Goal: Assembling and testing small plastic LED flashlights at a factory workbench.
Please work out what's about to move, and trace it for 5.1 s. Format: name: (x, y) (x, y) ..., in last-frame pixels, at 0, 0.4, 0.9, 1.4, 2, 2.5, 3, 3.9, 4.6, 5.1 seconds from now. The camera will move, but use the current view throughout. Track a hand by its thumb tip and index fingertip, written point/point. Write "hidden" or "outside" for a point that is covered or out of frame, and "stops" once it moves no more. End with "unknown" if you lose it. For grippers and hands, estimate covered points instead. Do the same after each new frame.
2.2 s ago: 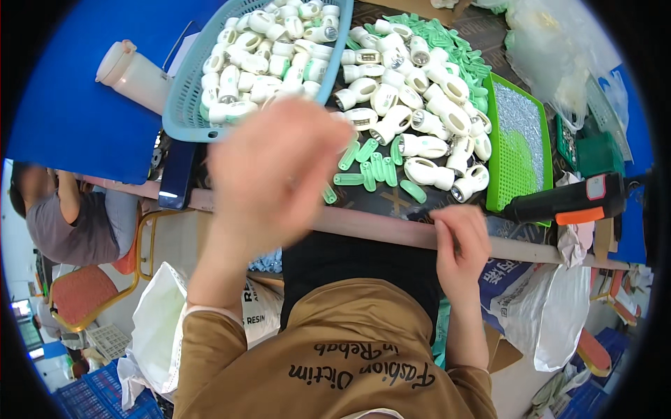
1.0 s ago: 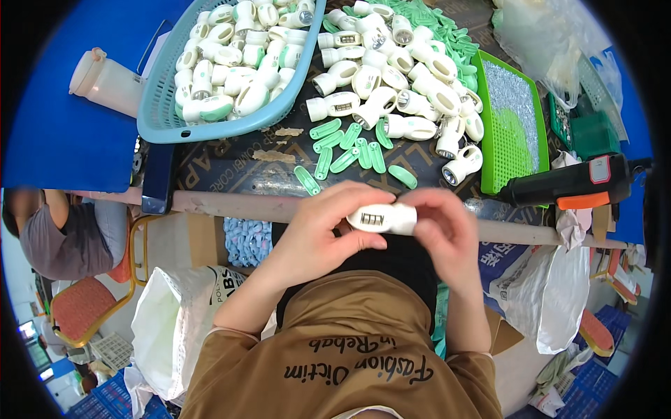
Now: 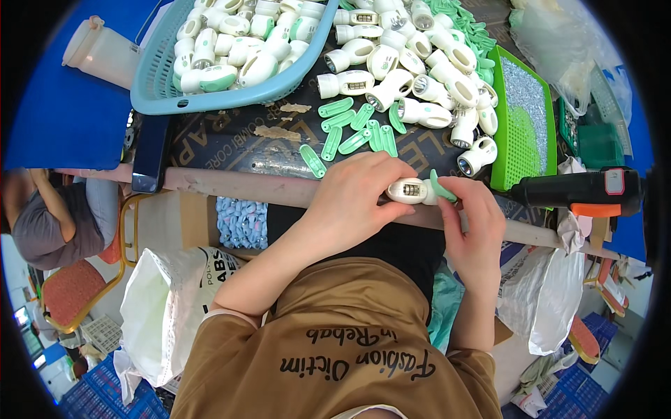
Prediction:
green oval battery cover: (440, 188) (443, 187) (403, 192) (402, 191) (405, 192) (413, 190) (412, 193) (411, 192) (415, 192) (417, 193)
black and orange electric screwdriver: (581, 192) (581, 192) (581, 192) (581, 192) (581, 192) (581, 192) (590, 230) (591, 201) (597, 218) (552, 220)
left hand: (405, 209)/(407, 178) (404, 208)/(408, 177) (402, 208)/(410, 177) (402, 208)/(409, 177) (405, 206)/(412, 174) (406, 209)/(414, 191) (401, 212)/(408, 195) (399, 210)/(402, 198) (404, 210)/(408, 195) (407, 211)/(413, 197)
right hand: (445, 199)/(446, 182) (450, 202)/(452, 181) (428, 210)/(416, 190) (426, 209)/(414, 190) (429, 208)/(414, 191) (590, 220)/(609, 188) (599, 243)/(610, 184) (614, 222)/(590, 157) (639, 279)/(620, 170) (607, 341)/(587, 172)

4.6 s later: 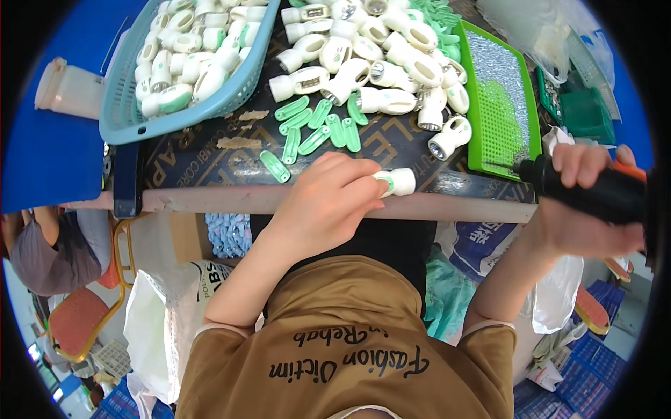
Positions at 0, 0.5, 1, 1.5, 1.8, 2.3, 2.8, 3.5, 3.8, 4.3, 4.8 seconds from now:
white plastic flashlight: (391, 183) (390, 184) (389, 183) (388, 183) (392, 182) (390, 185) (396, 214) (392, 222) (390, 227) stops
black and orange electric screwdriver: (589, 190) (530, 202) (522, 199) (508, 196) (512, 184) (547, 140) (570, 153) stops
left hand: (376, 204)/(377, 188) (379, 204)/(382, 190) (379, 203)/(380, 190) (379, 202)/(381, 191) (377, 200)/(382, 189) (374, 204)/(381, 189) (360, 200)/(391, 187) (386, 234)/(405, 216) (389, 242)/(407, 203) (390, 242)/(410, 205) (386, 242)/(408, 211)
right hand: (642, 253)/(609, 133) (608, 335)/(567, 138) (591, 352)/(543, 142) (579, 331)/(511, 141) (603, 297)/(538, 119) (596, 212)/(549, 80) (440, 233)/(418, 164) (432, 239)/(393, 197) (430, 240)/(400, 139) (432, 241)/(412, 135) unknown

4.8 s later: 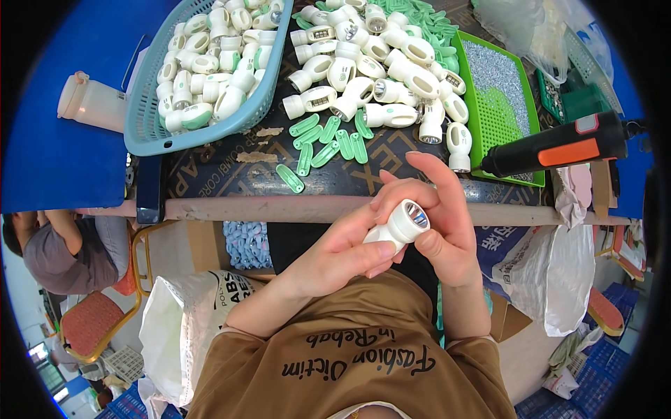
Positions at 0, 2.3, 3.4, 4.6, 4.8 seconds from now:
white plastic flashlight: (397, 228) (395, 231) (215, 52) stops
white plastic flashlight: (458, 147) (458, 147) (456, 158) (352, 177) (389, 187)
green oval battery cover: (359, 148) (359, 148) (359, 148) (420, 212) (424, 215)
left hand: (392, 244)/(412, 216) (387, 246)/(409, 216) (354, 199)/(366, 187) (348, 201)/(350, 161) (379, 205)/(384, 172)

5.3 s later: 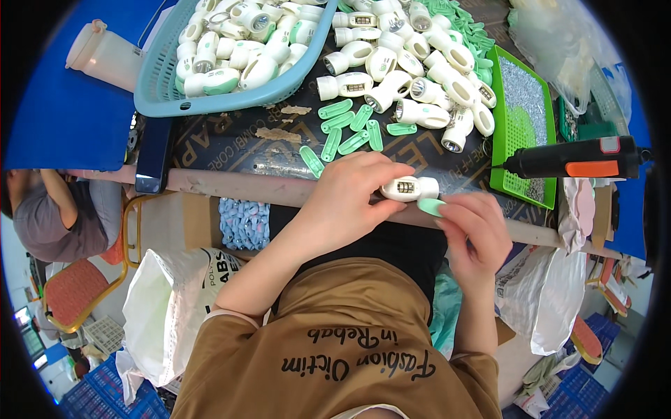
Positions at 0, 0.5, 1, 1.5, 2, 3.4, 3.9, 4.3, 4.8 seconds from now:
black and orange electric screwdriver: (575, 159) (575, 159) (575, 159) (575, 159) (605, 223) (591, 180) (592, 196) (595, 203) (560, 212)
green oval battery cover: (432, 207) (397, 190) (398, 191) (411, 186) (413, 191) stops
left hand: (399, 205)/(407, 174) (399, 207)/(409, 177) (402, 203)/(410, 168) (400, 207)/(404, 191) stops
right hand: (437, 220)/(443, 206) (415, 209)/(408, 187) (421, 205)/(415, 187) (581, 190)/(573, 126) (612, 200)/(619, 178) (589, 184)/(589, 148) (604, 217)/(587, 157) (624, 230)/(596, 160) (612, 337)/(610, 159)

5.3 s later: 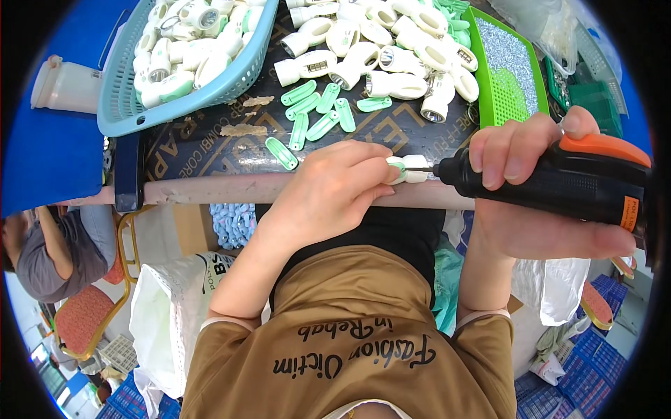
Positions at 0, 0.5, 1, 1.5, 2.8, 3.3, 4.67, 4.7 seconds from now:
black and orange electric screwdriver: (548, 183) (548, 188) (543, 185) (533, 190) (573, 119) stops
white plastic flashlight: (406, 170) (407, 170) (407, 170) (408, 170) (396, 163) (418, 198) (417, 209) (417, 209)
green oval battery cover: (397, 170) (398, 171) (399, 170) (399, 169) (380, 148) hidden hidden hidden
right hand: (615, 325)/(587, 103) (607, 314)/(571, 111) (606, 326)/(567, 103) (597, 349)/(566, 120) (596, 212)/(612, 180) (456, 203)/(418, 157) (453, 241)/(436, 113) (451, 242)/(436, 113)

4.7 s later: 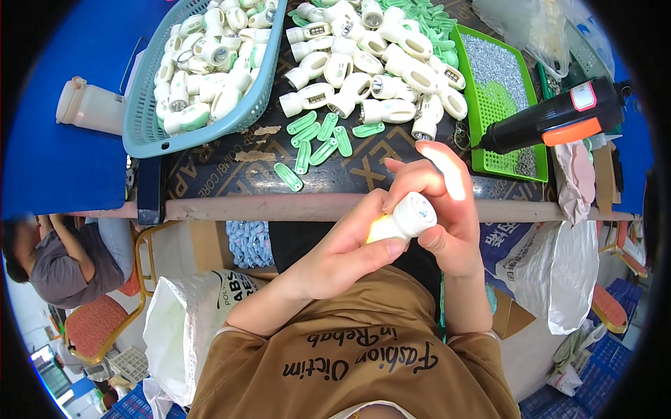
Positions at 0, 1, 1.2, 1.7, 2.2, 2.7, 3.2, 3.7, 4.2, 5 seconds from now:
white plastic flashlight: (403, 221) (396, 221) (387, 211) (170, 61) hidden hidden hidden hidden hidden hidden
white plastic flashlight: (428, 117) (428, 117) (428, 117) (428, 117) (434, 118) (372, 225) (314, 169) (387, 189) (386, 186) (379, 188)
green oval battery cover: (368, 130) (368, 130) (368, 130) (368, 130) (368, 130) (368, 130) (381, 145) (441, 200) (414, 197) (373, 188)
left hand: (398, 243)/(409, 218) (395, 236)/(405, 211) (384, 235)/(395, 202) (182, 65)/(174, 49) (282, 133)/(285, 99) (374, 245)/(377, 180) (321, 189)/(314, 146) (379, 201)/(384, 175) (380, 200)/(379, 173) (381, 200)/(376, 177)
right hand: (428, 247)/(418, 134) (426, 243)/(409, 144) (430, 214)/(423, 146) (420, 181)/(419, 166) (428, 144)/(436, 124) (399, 250)/(400, 221) (393, 154)/(386, 140) (445, 210)/(446, 198) (431, 206)/(427, 191) (391, 209)/(377, 185)

